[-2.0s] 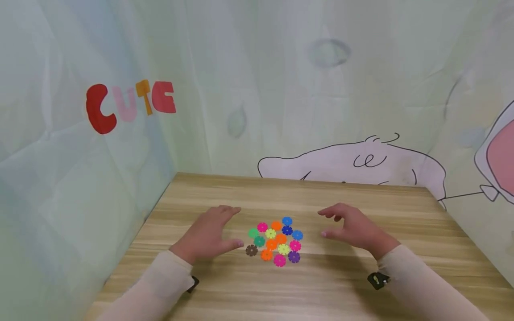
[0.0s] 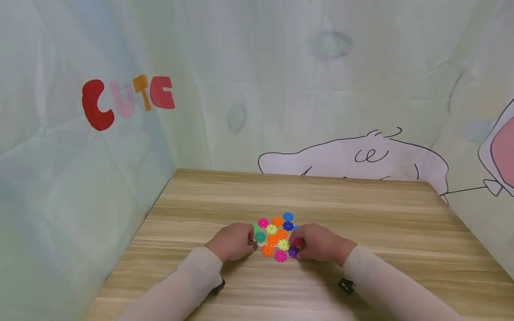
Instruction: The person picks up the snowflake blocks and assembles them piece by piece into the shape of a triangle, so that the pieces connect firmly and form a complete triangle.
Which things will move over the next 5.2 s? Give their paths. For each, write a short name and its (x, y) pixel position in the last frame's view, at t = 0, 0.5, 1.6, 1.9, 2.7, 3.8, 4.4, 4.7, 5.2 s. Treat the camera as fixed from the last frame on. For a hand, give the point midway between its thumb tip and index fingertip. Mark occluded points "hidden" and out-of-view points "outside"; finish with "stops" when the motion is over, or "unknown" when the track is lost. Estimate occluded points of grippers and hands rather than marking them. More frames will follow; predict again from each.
brown snowflake block: (254, 245) (253, 244) (258, 214) (259, 214) (263, 219) (267, 221) (264, 218) stops
purple snowflake block: (293, 252) (295, 251) (284, 219) (280, 215) (277, 217) (277, 219) (275, 217) stops
left hand: (242, 246) (243, 244) (248, 214) (249, 213) (253, 218) (258, 221) (257, 219) (255, 216) (254, 215)
right hand: (284, 252) (286, 252) (273, 220) (269, 216) (267, 217) (268, 221) (270, 216) (281, 215) (284, 235)

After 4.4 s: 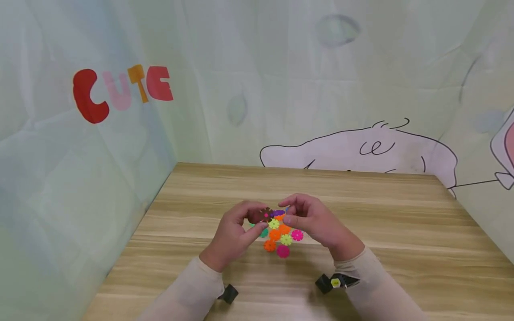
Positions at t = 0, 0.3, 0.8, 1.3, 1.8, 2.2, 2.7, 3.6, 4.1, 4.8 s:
brown snowflake block: (266, 215) (264, 212) (264, 212) (264, 212) (263, 211) (262, 210) (263, 211) (264, 215) (261, 215) (251, 222)
purple snowflake block: (278, 213) (275, 209) (275, 210) (275, 210) (274, 209) (273, 207) (273, 210) (274, 213) (272, 211) (260, 218)
bright pink snowflake block: (297, 235) (297, 235) (297, 235) (299, 235) (300, 235) (293, 211) (289, 207) (286, 210) (283, 209) (272, 215)
right hand: (272, 212) (283, 211) (287, 231) (289, 236) (292, 234) (283, 210) (278, 207) (274, 210) (273, 208) (263, 214)

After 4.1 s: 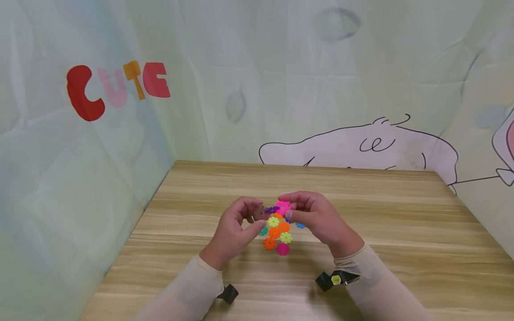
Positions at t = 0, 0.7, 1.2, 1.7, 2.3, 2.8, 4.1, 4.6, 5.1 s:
brown snowflake block: (260, 213) (250, 220) (248, 218) (247, 219) stops
purple snowflake block: (271, 210) (260, 217) (257, 215) (257, 216) (257, 216) (254, 213) stops
bright pink snowflake block: (283, 208) (271, 214) (268, 212) (269, 213) (268, 213) stops
magenta snowflake block: (283, 249) (283, 249) (283, 249) (283, 249) (283, 250) (282, 231) (279, 212) stops
right hand: (272, 206) (262, 213) (271, 226) (271, 247) (275, 248) (270, 232) (269, 213) stops

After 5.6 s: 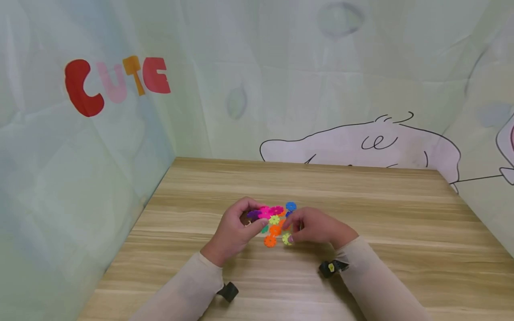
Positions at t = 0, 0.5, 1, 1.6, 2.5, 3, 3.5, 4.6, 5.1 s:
brown snowflake block: (244, 218) (245, 219) (246, 218) (245, 218) (244, 218) (245, 220) (242, 215) (245, 194) (251, 195)
purple snowflake block: (253, 214) (254, 215) (254, 214) (254, 214) (253, 214) (254, 217) (252, 212) (249, 202) (253, 205)
magenta snowflake block: (276, 210) (277, 210) (277, 211) (277, 211) (276, 211) (276, 215) (275, 211) (258, 225) (255, 228)
yellow snowflake block: (288, 239) (289, 239) (291, 240) (291, 238) (288, 208) (287, 212) (285, 211) (261, 234) (256, 238)
left hand: (258, 213) (258, 214) (258, 214) (258, 213) (257, 213) (258, 217) (253, 208) (242, 193) (244, 194)
right hand: (276, 235) (279, 239) (282, 240) (280, 238) (278, 205) (276, 211) (273, 208) (279, 206) (289, 212)

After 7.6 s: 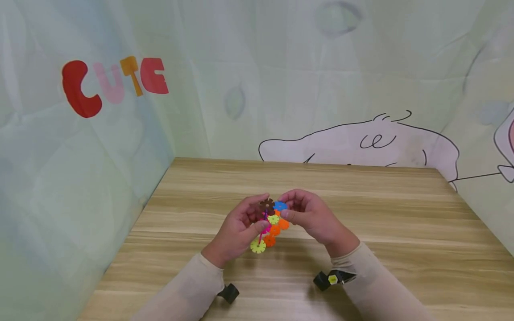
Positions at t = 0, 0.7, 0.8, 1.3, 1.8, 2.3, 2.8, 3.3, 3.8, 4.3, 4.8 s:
brown snowflake block: (267, 206) (266, 206) (266, 207) (268, 209) (261, 201) (258, 199) (258, 199) (259, 199) (257, 198) (256, 198) (259, 201)
purple snowflake block: (265, 216) (265, 216) (264, 216) (265, 218) (260, 209) (258, 208) (258, 208) (259, 209) (257, 207) (256, 207) (259, 210)
light blue snowflake block: (280, 206) (278, 208) (278, 208) (279, 210) (273, 202) stops
orange snowflake block: (270, 241) (270, 241) (270, 241) (270, 241) (270, 241) (270, 241) (273, 244) (277, 251) (278, 243) (284, 199) (282, 202)
left hand: (261, 208) (260, 209) (259, 208) (260, 210) (255, 202) (252, 201) (253, 201) (253, 202) (250, 199) (250, 199) (253, 202)
right hand: (270, 208) (269, 210) (268, 211) (269, 212) (268, 210) (259, 239) (264, 245) (268, 250) (267, 241) (275, 199) (271, 199)

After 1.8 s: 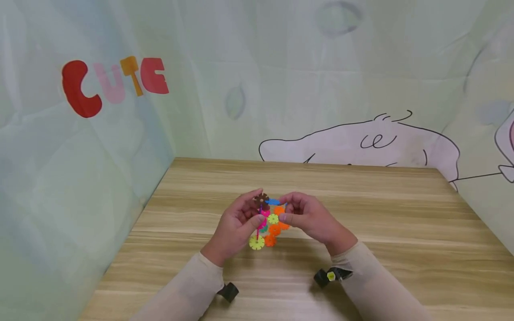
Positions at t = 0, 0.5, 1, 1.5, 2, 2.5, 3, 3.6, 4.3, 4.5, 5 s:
brown snowflake block: (261, 201) (258, 199) (259, 199) (259, 199) (257, 198) (256, 198) (260, 201) (263, 203) (251, 210) (249, 208) (248, 212)
yellow snowflake block: (256, 242) (255, 243) (255, 244) (255, 244) (255, 242) (256, 242) (257, 244) (259, 247) (252, 254) stops
light blue snowflake block: (273, 202) (270, 200) (271, 201) (271, 201) (268, 199) (268, 199) (270, 202) (273, 204) (261, 210) stops
orange snowflake block: (270, 241) (270, 241) (273, 244) (277, 252) (278, 243) (285, 199) (282, 202) (284, 203) (272, 210) stops
right hand: (268, 210) (260, 239) (265, 245) (268, 250) (268, 241) (275, 199) (272, 200) (272, 201) (264, 207) (270, 199) (282, 207)

